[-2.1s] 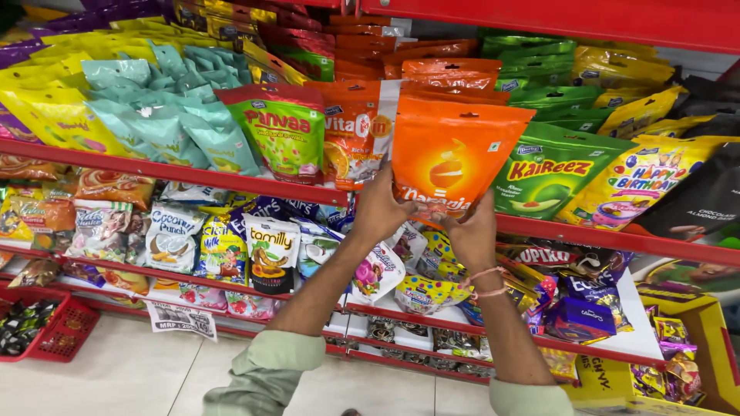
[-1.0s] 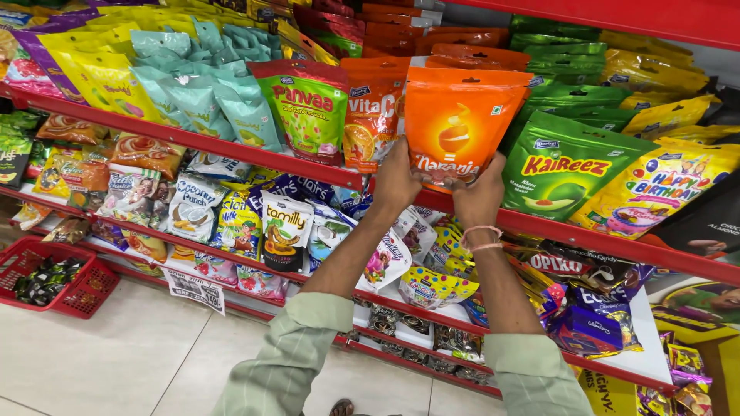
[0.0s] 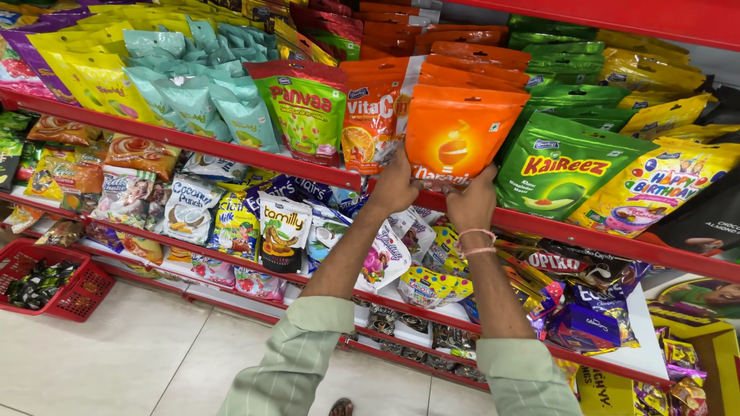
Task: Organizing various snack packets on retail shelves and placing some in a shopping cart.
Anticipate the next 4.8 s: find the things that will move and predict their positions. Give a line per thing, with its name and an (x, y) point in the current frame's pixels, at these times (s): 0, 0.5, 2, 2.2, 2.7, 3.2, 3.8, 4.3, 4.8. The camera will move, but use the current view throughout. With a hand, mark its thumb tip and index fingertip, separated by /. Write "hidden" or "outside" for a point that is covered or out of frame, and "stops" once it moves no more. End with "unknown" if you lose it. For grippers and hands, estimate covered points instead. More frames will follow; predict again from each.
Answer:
left hand: (425, 183)/(405, 139) (424, 185)/(403, 141) (454, 184)/(467, 142) (478, 192)/(500, 153) (580, 261)/(630, 230) outside outside outside outside
right hand: (447, 187)/(482, 160) (429, 184)/(445, 139) (465, 190)/(476, 147) (491, 201)/(509, 159) (596, 276)/(636, 239) outside outside outside outside

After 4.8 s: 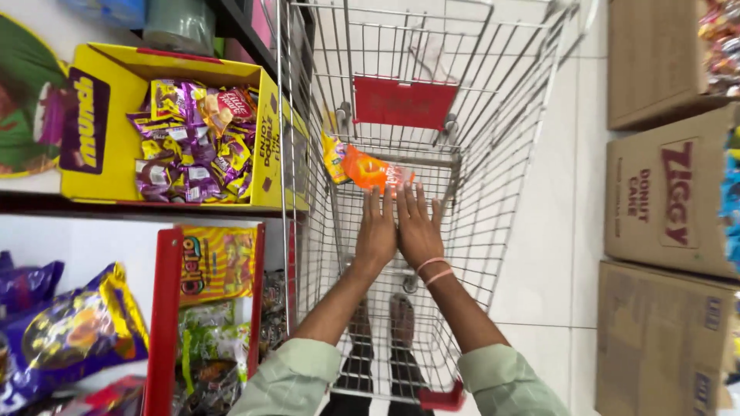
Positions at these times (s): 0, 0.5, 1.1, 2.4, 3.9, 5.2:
orange Naranja candy pouch: (376, 173) (376, 173) (377, 191) (307, 235) hidden hidden
left hand: (388, 223)/(384, 187) (389, 203)/(392, 215) (372, 198)/(378, 197) (331, 361)/(324, 302) outside unknown
right hand: (402, 218)/(402, 186) (414, 216)/(410, 190) (408, 200)/(428, 187) (339, 360)/(362, 287) unknown

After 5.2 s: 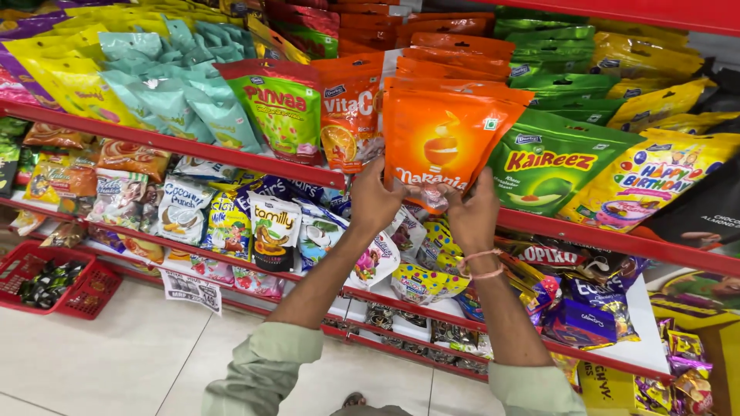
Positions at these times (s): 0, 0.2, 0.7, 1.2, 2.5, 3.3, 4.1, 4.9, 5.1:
orange Naranja candy pouch: (445, 148) (441, 142) (434, 141) (430, 139) (433, 136) (433, 143) (433, 143) (433, 143) hidden
left hand: (417, 188)/(395, 164) (414, 179)/(396, 159) (409, 173)/(388, 145) (405, 172)/(384, 157) (406, 180)/(388, 153) (403, 169)/(398, 129) (505, 210)/(524, 163) outside outside
right hand: (439, 184)/(459, 169) (440, 176)/(460, 165) (440, 168)/(460, 161) (429, 186)/(453, 169) (406, 173)/(422, 125) (413, 181)/(430, 142) (514, 222)/(540, 176) outside outside

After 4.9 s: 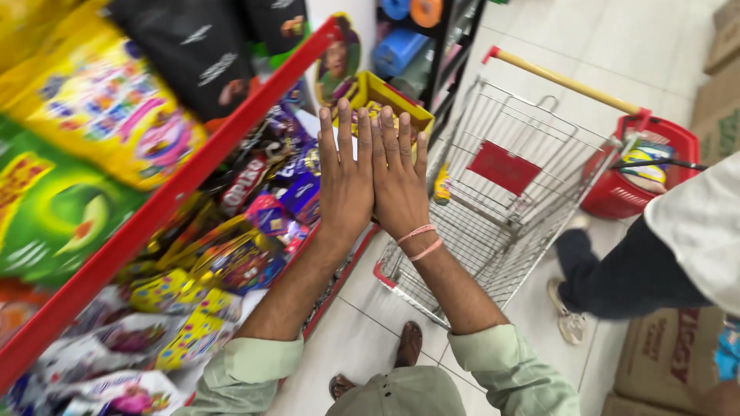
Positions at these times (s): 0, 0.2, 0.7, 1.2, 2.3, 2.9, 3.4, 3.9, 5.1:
yellow Happy Birthday candy pouch: (442, 185) (442, 185) (442, 185) (442, 185) (432, 200) (459, 214) (462, 204) (497, 152) (303, 72)
left hand: (367, 156)/(360, 111) (420, 148)/(423, 106) (472, 153)/(481, 121) (480, 161)/(487, 137) (451, 189)/(452, 182) (474, 188)/(477, 181) (468, 167)/(466, 170) (500, 135)/(494, 128) (322, 156)/(273, 105)
right hand: (377, 167)/(377, 119) (430, 160)/(432, 116) (477, 162)/(487, 128) (482, 169)/(493, 146) (461, 201)/(466, 183) (484, 190)/(470, 196) (480, 184)/(480, 180) (500, 145)/(505, 131) (327, 144)/(308, 94)

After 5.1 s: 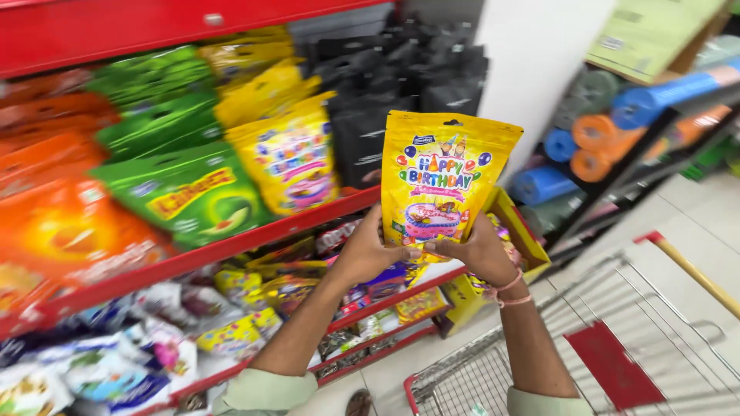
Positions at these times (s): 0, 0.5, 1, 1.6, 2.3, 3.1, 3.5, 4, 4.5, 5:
yellow Happy Birthday candy pouch: (439, 181) (341, 168) (330, 159) (335, 154) (334, 163) (322, 145) (324, 152) (327, 159) stops
left hand: (419, 253)/(404, 201) (311, 235)/(289, 201) (295, 217)/(269, 197) (295, 202)/(265, 179) (293, 214)/(265, 186) (265, 210)/(256, 202) (222, 230)/(211, 225) (51, 265)/outside (48, 249)/(60, 262) outside
right hand: (428, 246)/(432, 206) (315, 226)/(322, 180) (304, 210)/(316, 168) (309, 194)/(331, 171) (313, 205)/(336, 182) (288, 194)/(278, 146) (276, 207)/(272, 154) (184, 220)/(143, 181) (171, 160)/(140, 157) (16, 234)/outside

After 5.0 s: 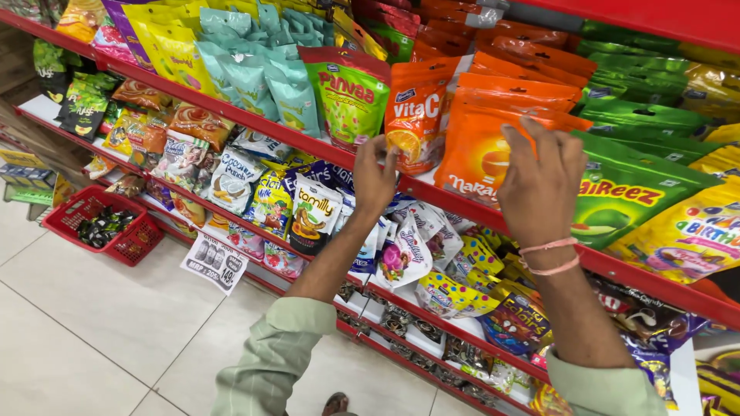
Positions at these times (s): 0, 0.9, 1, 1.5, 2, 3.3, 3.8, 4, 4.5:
orange Vita C candy pouch: (417, 114) (419, 114) (416, 110) (408, 115) (410, 120) (419, 130) (417, 131) (411, 131) (381, 115)
left hand: (395, 149)/(386, 139) (386, 128)/(386, 131) (384, 127)/(385, 129) (386, 132)/(385, 135) (390, 135)/(388, 127) (394, 142)/(394, 150) (392, 142)/(393, 140) (384, 148)/(384, 138) (321, 99)/(312, 85)
right hand: (517, 157)/(510, 132) (491, 170)/(479, 150) (491, 167)/(480, 151) (424, 102)/(419, 61) (421, 94)/(420, 74) (440, 109)/(432, 95) (428, 111)/(433, 103) (424, 109)/(426, 99) (384, 71)/(391, 56)

